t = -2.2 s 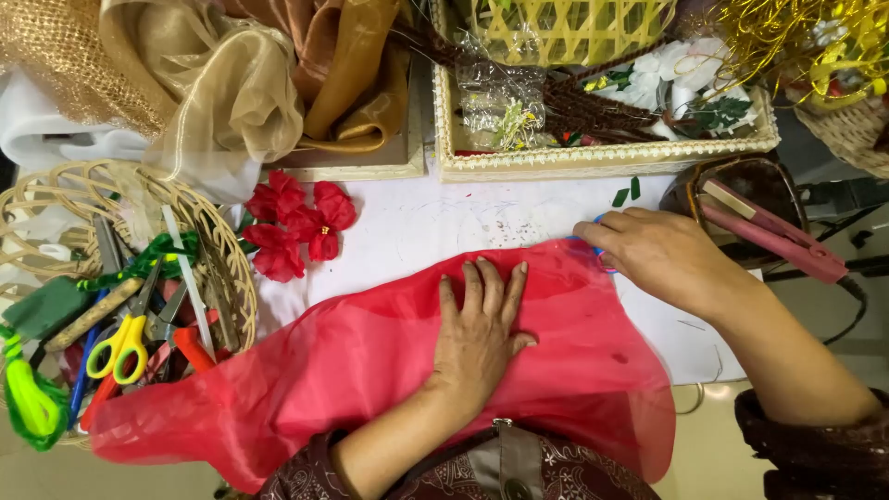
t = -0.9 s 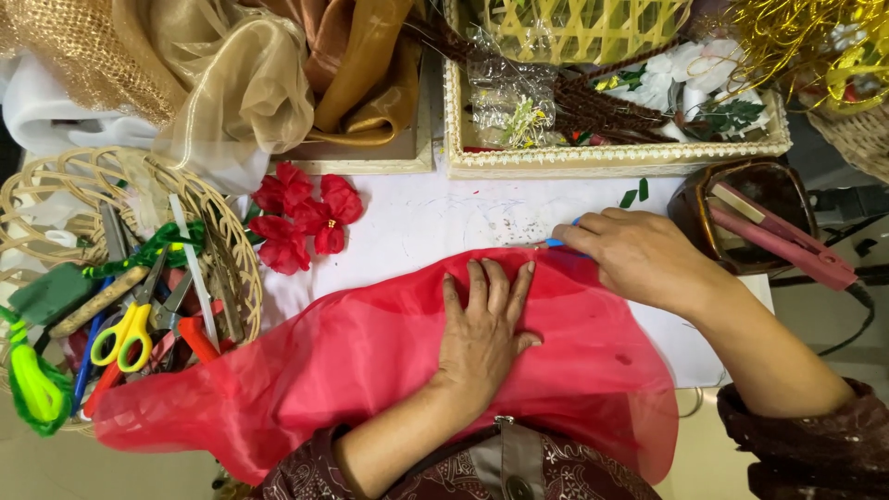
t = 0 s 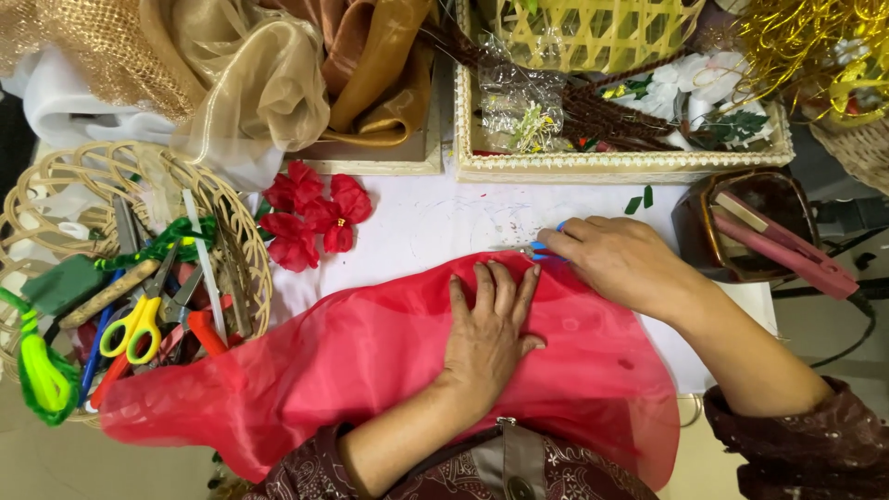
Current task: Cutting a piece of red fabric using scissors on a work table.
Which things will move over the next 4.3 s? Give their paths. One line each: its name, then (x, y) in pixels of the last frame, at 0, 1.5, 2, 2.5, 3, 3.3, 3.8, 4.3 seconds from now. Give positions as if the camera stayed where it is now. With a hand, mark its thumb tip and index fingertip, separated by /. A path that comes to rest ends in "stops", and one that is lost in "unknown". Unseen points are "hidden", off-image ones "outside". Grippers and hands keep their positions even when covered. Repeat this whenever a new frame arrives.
sheer red fabric: (410, 361) (410, 359) (410, 360) (411, 357) (408, 353) (398, 359) (393, 363) (435, 370)
blue and pink scissors: (536, 250) (526, 250) (522, 249) (560, 223) (580, 202) (588, 207) stops
left hand: (540, 346)/(534, 270) (546, 342)/(535, 267) (546, 341)/(535, 268) (546, 343)/(537, 266) (548, 345)/(535, 267) (548, 343)/(515, 266) (477, 291)/(471, 251) (417, 341)/(424, 305)
right hand: (569, 257)/(546, 241) (554, 270)/(534, 240) (543, 263)/(526, 242) (584, 250)/(575, 212) (591, 224)/(592, 219) (511, 246)/(495, 232) (499, 273)/(492, 261) (558, 264)/(555, 263)

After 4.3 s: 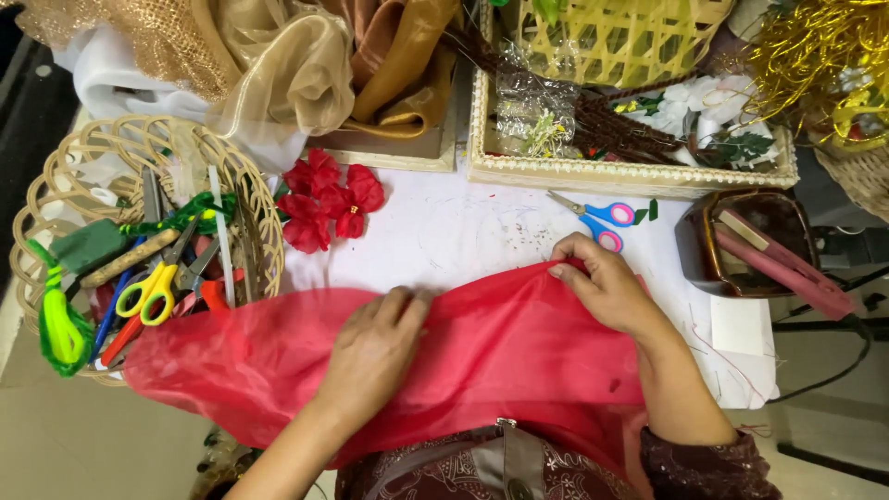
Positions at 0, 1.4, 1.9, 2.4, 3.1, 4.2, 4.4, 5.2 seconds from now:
sheer red fabric: (431, 358) (440, 335) (442, 334) (447, 330) (440, 342) (440, 332) (442, 332) (435, 335)
left hand: (416, 329)/(425, 293) (348, 254)/(348, 254) (348, 256)/(336, 240) (351, 249)/(344, 216) (362, 281)/(361, 271) (365, 240)/(362, 240) (365, 245)/(362, 239) (386, 257)/(392, 242)
right hand: (558, 267)/(556, 265) (563, 261)/(558, 250) (558, 263)/(549, 251) (559, 263)/(551, 251) (581, 262)/(571, 248) (577, 268)/(570, 248) (576, 269)/(569, 246) (567, 272)/(563, 253)

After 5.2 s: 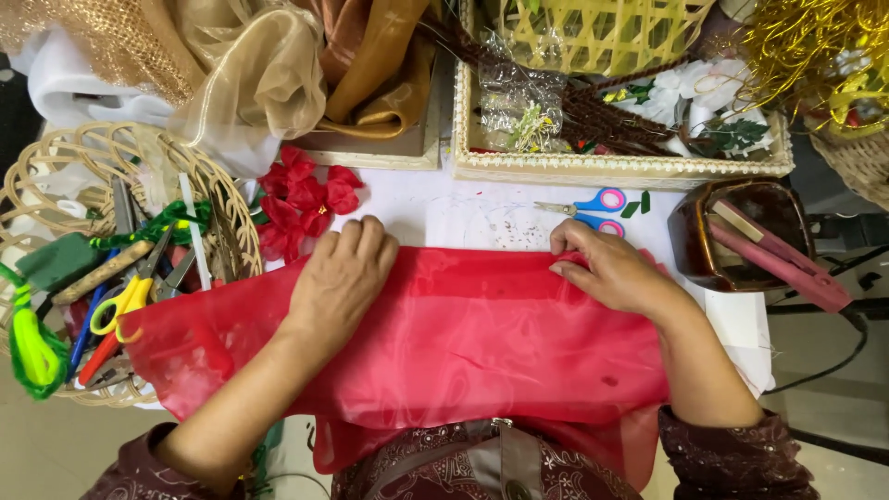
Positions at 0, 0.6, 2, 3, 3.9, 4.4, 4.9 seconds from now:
sheer red fabric: (424, 340) (423, 339) (430, 341) (433, 348) (443, 352) (440, 354) (437, 357)
left hand: (370, 262)/(376, 246) (379, 279)/(386, 262) (405, 293)/(436, 245) (430, 292)/(441, 249) (442, 297)/(474, 249) (431, 301)/(443, 250) (436, 304)/(442, 252)

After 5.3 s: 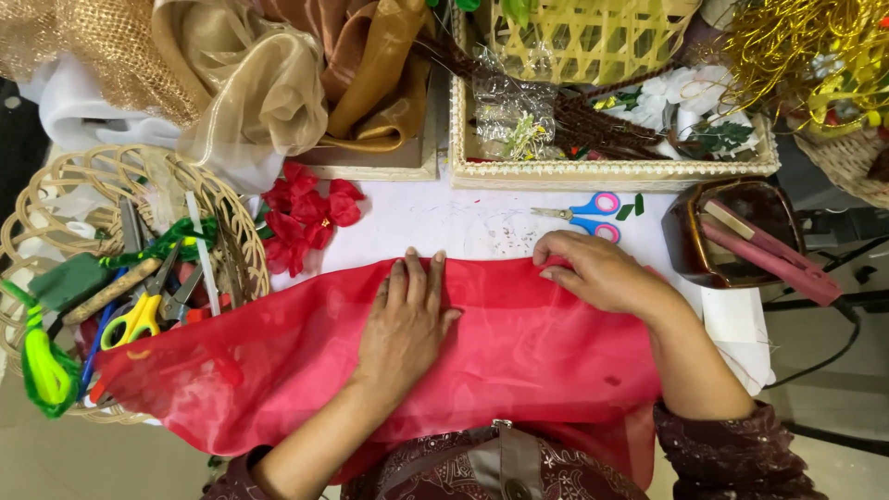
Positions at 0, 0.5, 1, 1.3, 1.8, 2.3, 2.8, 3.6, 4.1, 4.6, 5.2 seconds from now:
sheer red fabric: (442, 358) (433, 356) (420, 351) (420, 350) (419, 348) (419, 350) (417, 352) (420, 354) (437, 359) (454, 360) (459, 359)
left hand: (457, 314)/(436, 258) (455, 316)/(434, 254) (379, 276)/(367, 256) (374, 272)/(369, 267) (373, 266)/(374, 267) (374, 269)/(370, 253) (399, 274)/(405, 271) (411, 281)/(420, 266) (439, 302)/(451, 257) (479, 340)/(473, 260) (488, 342)/(485, 253)

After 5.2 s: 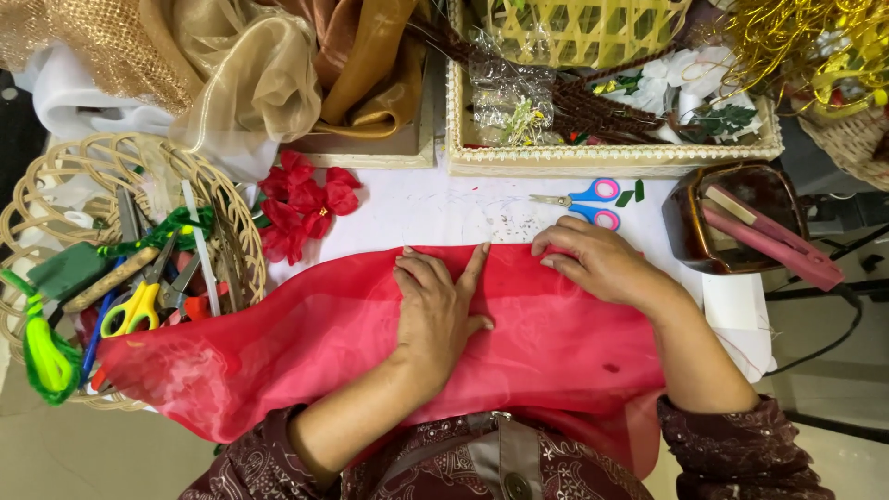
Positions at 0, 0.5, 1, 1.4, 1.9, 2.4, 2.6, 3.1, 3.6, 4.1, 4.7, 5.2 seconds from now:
sheer red fabric: (458, 347) (395, 341) stops
blue and pink scissors: (575, 201) (575, 201) (576, 202) (575, 203) (574, 209) (588, 207) (601, 217) (596, 224) (591, 232) (580, 239) (593, 233) (601, 233)
right hand: (544, 261)/(533, 252) (584, 254)/(573, 230) (604, 216)/(601, 198) (605, 220)/(586, 194) (609, 224)/(589, 202) (622, 223)/(605, 195) (647, 226)/(622, 211) (633, 243)/(608, 213) (621, 249)/(596, 217) (611, 259)/(585, 225) (625, 243)/(594, 217) (636, 247)/(604, 217)

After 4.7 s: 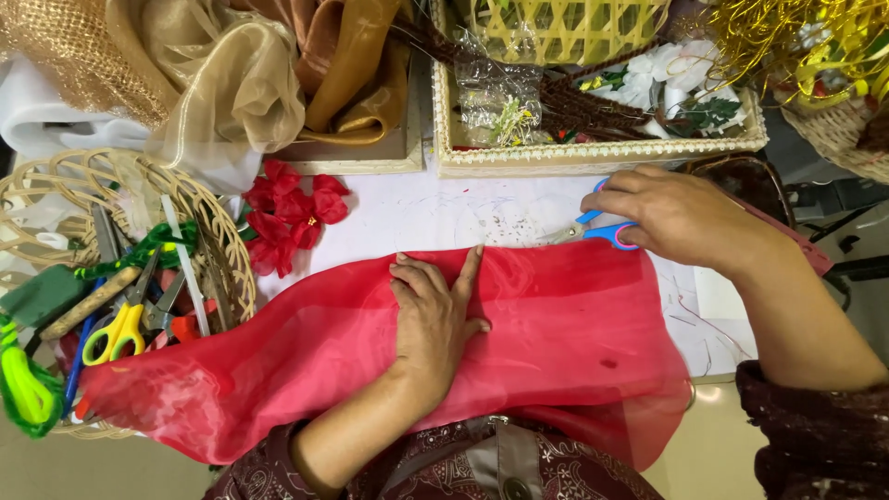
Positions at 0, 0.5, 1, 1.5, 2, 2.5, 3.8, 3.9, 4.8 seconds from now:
blue and pink scissors: (586, 229) (594, 229) (568, 239) (563, 243) (564, 247) (566, 246) (554, 244) (551, 244) (545, 246)
right hand: (618, 238)/(586, 212) (629, 240)/(596, 212) (600, 251)/(570, 226) (596, 264)/(571, 232) (592, 269)/(568, 236) (597, 263)/(574, 236) (583, 258)/(564, 234) (579, 261)/(562, 234) (574, 259)/(554, 237)

